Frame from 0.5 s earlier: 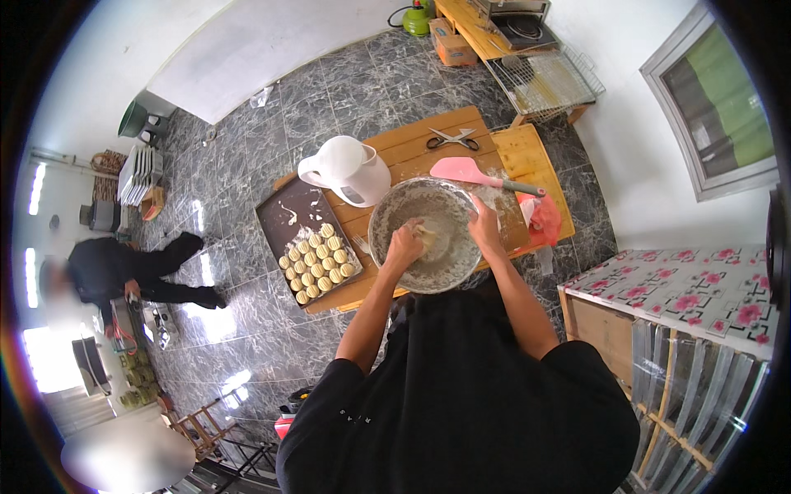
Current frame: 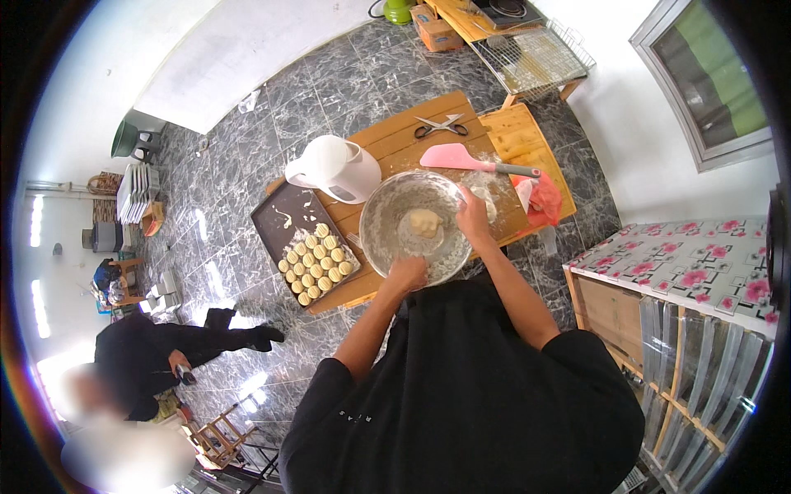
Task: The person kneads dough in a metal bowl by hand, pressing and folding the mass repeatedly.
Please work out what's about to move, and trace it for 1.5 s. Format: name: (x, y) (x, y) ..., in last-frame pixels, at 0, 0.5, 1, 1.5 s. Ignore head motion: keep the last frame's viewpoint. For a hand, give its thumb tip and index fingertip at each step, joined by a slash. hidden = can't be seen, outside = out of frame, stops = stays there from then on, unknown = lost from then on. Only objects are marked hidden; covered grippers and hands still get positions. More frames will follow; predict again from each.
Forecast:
pale dough lump: (424, 224) (432, 228) (438, 230) (376, 230)
left hand: (426, 253)/(427, 235) (440, 238)/(441, 216) (443, 239)/(427, 231) (410, 243)/(380, 226)

